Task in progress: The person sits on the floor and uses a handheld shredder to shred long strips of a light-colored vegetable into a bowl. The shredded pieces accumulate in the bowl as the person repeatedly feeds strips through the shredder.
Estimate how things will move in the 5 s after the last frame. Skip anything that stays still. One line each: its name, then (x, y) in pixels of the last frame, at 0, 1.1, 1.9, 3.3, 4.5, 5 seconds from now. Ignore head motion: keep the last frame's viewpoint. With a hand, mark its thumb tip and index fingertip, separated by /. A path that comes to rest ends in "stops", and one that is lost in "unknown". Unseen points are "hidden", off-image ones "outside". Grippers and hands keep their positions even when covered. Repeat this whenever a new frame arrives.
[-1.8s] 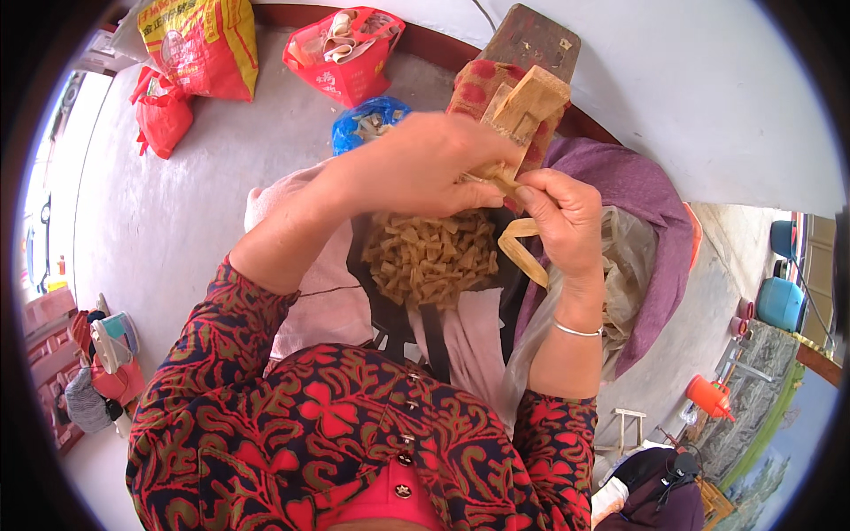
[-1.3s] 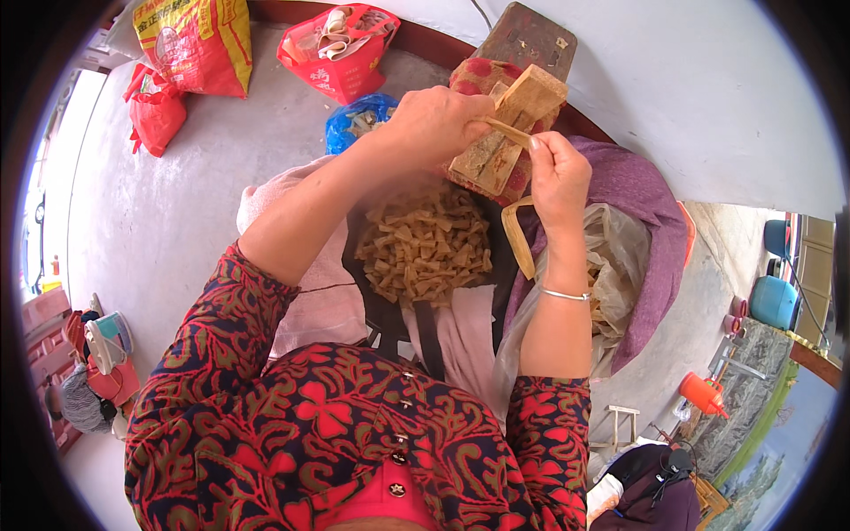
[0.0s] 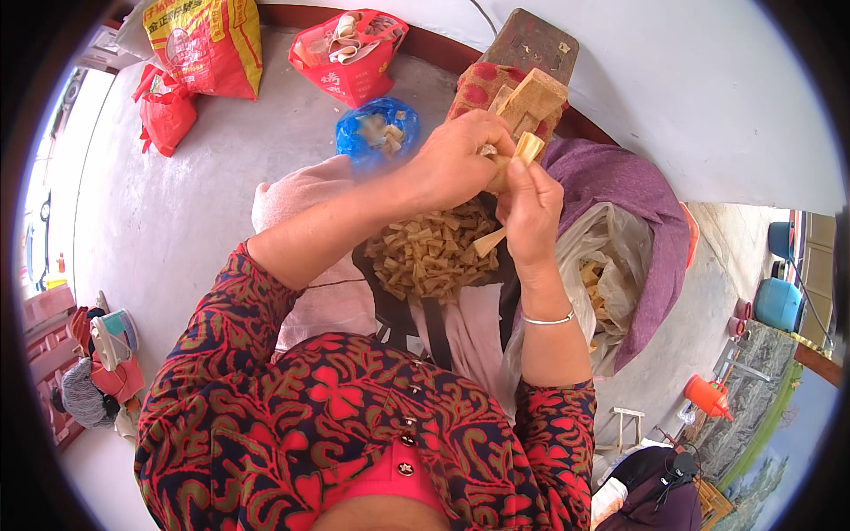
long pale tan food strip: (523, 153) (517, 162) (514, 187) (497, 173) stops
left hand: (484, 167)/(501, 157) (511, 169)/(510, 155) (502, 191)/(502, 165) (489, 162)/(551, 180) (489, 171)/(499, 163) (491, 158)/(491, 156)
right hand: (509, 161)/(494, 168) (528, 165)/(516, 150) (527, 188)/(531, 193) (506, 174)/(488, 218) (516, 173)/(492, 185) (512, 182)/(507, 178)

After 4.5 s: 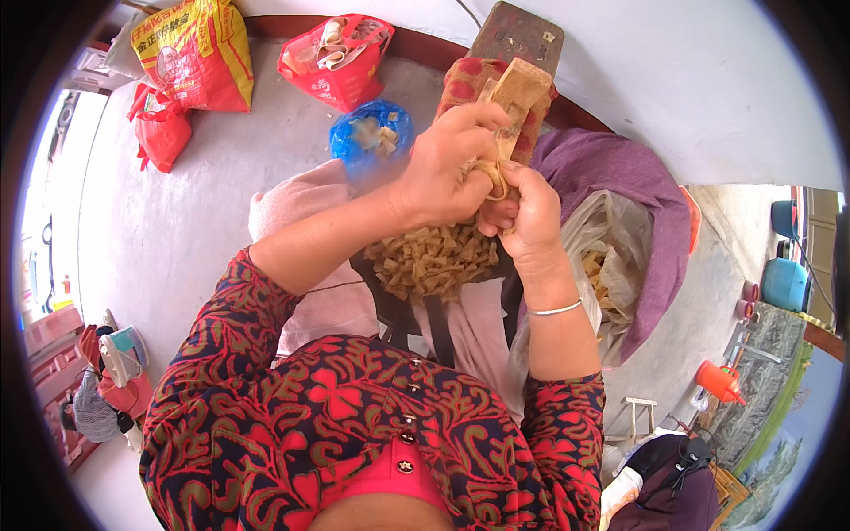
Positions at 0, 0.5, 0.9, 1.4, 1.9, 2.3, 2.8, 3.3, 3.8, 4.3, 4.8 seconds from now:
long pale tan food strip: (494, 177) (491, 170) (497, 164) (510, 170) (492, 194) (495, 122) (495, 117) (504, 157) (497, 128) (449, 216) hidden
left hand: (480, 165)/(490, 157) (482, 152)/(481, 149) (490, 170)/(476, 161) (476, 142)/(430, 172) (471, 201)/(464, 189) (479, 123)/(475, 115) (481, 120)/(477, 111) (495, 154)/(499, 128) (473, 114)/(469, 115) (452, 187)/(444, 185) (482, 271)/(482, 256)
right hand: (508, 165)/(485, 179) (503, 175)/(498, 171) (512, 166)/(506, 166) (557, 175)/(547, 169) (516, 191)/(516, 200) (521, 134)/(520, 136) (519, 128)/(520, 133) (549, 125)/(499, 140) (522, 138)/(521, 133) (738, 196)/(719, 184) (594, 285)/(598, 289)

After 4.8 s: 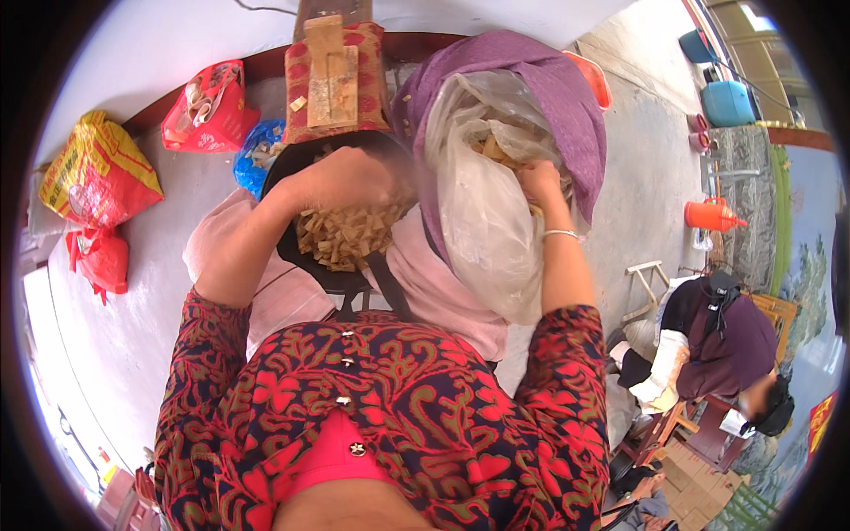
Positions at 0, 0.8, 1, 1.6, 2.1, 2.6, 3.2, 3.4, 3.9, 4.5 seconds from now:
long pale tan food strip: (521, 167) (648, 91) (546, 70) (398, 135) (365, 174) (380, 218) (347, 197) (351, 178) (345, 115) (281, 120)
left hand: (381, 200)/(378, 189) (390, 222)/(390, 211) (425, 243)/(439, 142) (352, 119)/(383, 140) (345, 157)/(378, 180) (361, 198)/(384, 222) (351, 174)/(379, 199) (349, 155)/(363, 179) (325, 168)/(335, 121) (200, 70)/(224, 77)
right hand: (517, 168)/(524, 172) (726, 7)/outside unknown

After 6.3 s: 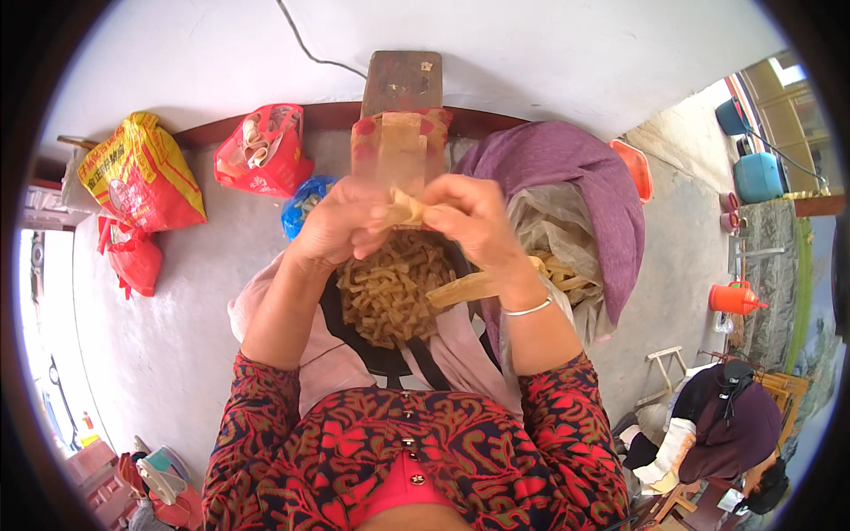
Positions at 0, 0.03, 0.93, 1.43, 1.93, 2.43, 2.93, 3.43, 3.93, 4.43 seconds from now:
long pale tan food strip: (412, 208) (411, 209) (406, 165) (436, 282) (402, 229) (411, 197) (429, 267) (433, 256) (439, 254) (447, 253)
left hand: (388, 203)/(368, 229) (371, 202)/(354, 230) (383, 174)/(376, 169) (382, 188)/(400, 198) (332, 201)/(363, 194) (393, 223)/(415, 199) (378, 212)/(386, 209) (395, 211)/(392, 209) (361, 198)/(344, 215) (381, 217)/(371, 208)
right hand: (427, 208)/(426, 209) (436, 209)/(436, 210) (425, 164)/(430, 169) (389, 188)/(386, 216) (395, 207)/(377, 201) (393, 214)/(397, 210) (399, 225)/(404, 224) (412, 197)/(409, 213) (432, 206)/(433, 219) (435, 211)/(442, 217)

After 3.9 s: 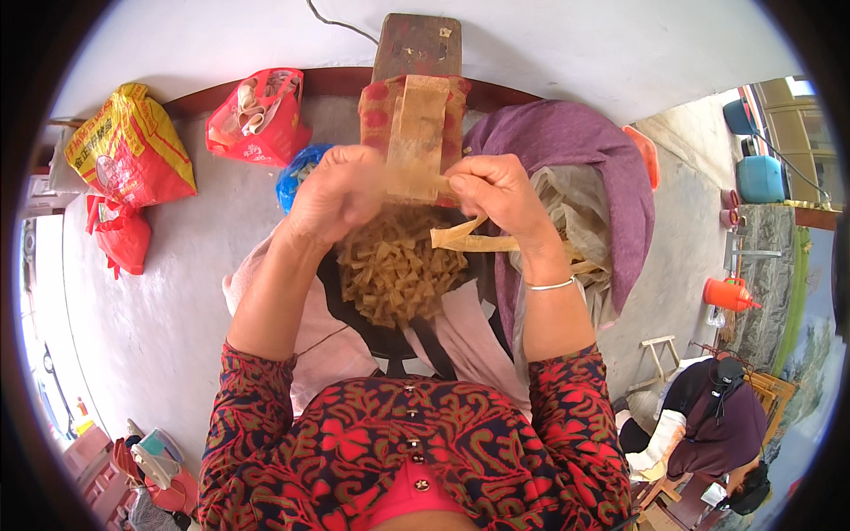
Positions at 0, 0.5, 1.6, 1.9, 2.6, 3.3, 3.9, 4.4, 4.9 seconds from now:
long pale tan food strip: (458, 235) (465, 234) (442, 237) (437, 268) (426, 154) (420, 183) (433, 178) (431, 192) (418, 136)
left hand: (372, 170)/(352, 188) (394, 192)/(381, 181) (423, 197)/(405, 199) (321, 124)/(338, 153) (388, 188)/(408, 172) (393, 175)/(383, 174) (360, 171)/(352, 198) (415, 203)/(400, 191) (392, 138)/(386, 134)
right hand: (452, 182)/(451, 196) (454, 187)/(461, 194) (419, 166)/(425, 192) (387, 185)/(385, 217) (416, 174)/(413, 198) (427, 188)/(422, 183) (448, 180)/(448, 185) (439, 191)/(442, 193) (436, 132)/(441, 140)

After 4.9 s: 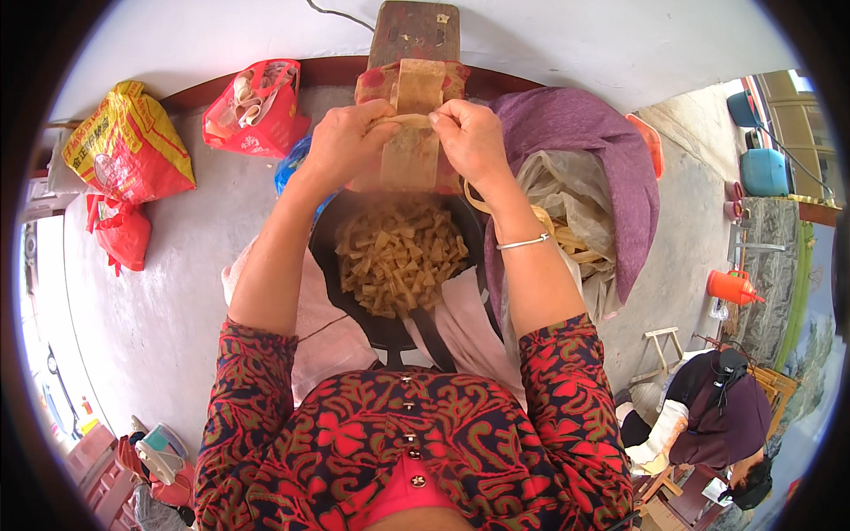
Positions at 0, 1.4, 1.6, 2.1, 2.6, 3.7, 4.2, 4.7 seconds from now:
long pale tan food strip: (418, 122) (440, 128) (438, 134) (518, 231) (391, 178) (417, 179) (414, 168) (424, 170)
left hand: (391, 125)/(386, 120) (384, 132)/(384, 125) (379, 146)/(384, 140) (412, 162)/(418, 147) (294, 155)/(319, 144) (398, 178)/(391, 183) (415, 178)/(395, 181) (372, 169)/(358, 188)
right hand: (437, 118)/(441, 126) (425, 137)/(426, 134) (439, 142)/(442, 140) (416, 147)/(393, 191) (404, 171)/(383, 193) (408, 190)/(409, 180) (421, 162)/(414, 168) (455, 169)/(458, 179)

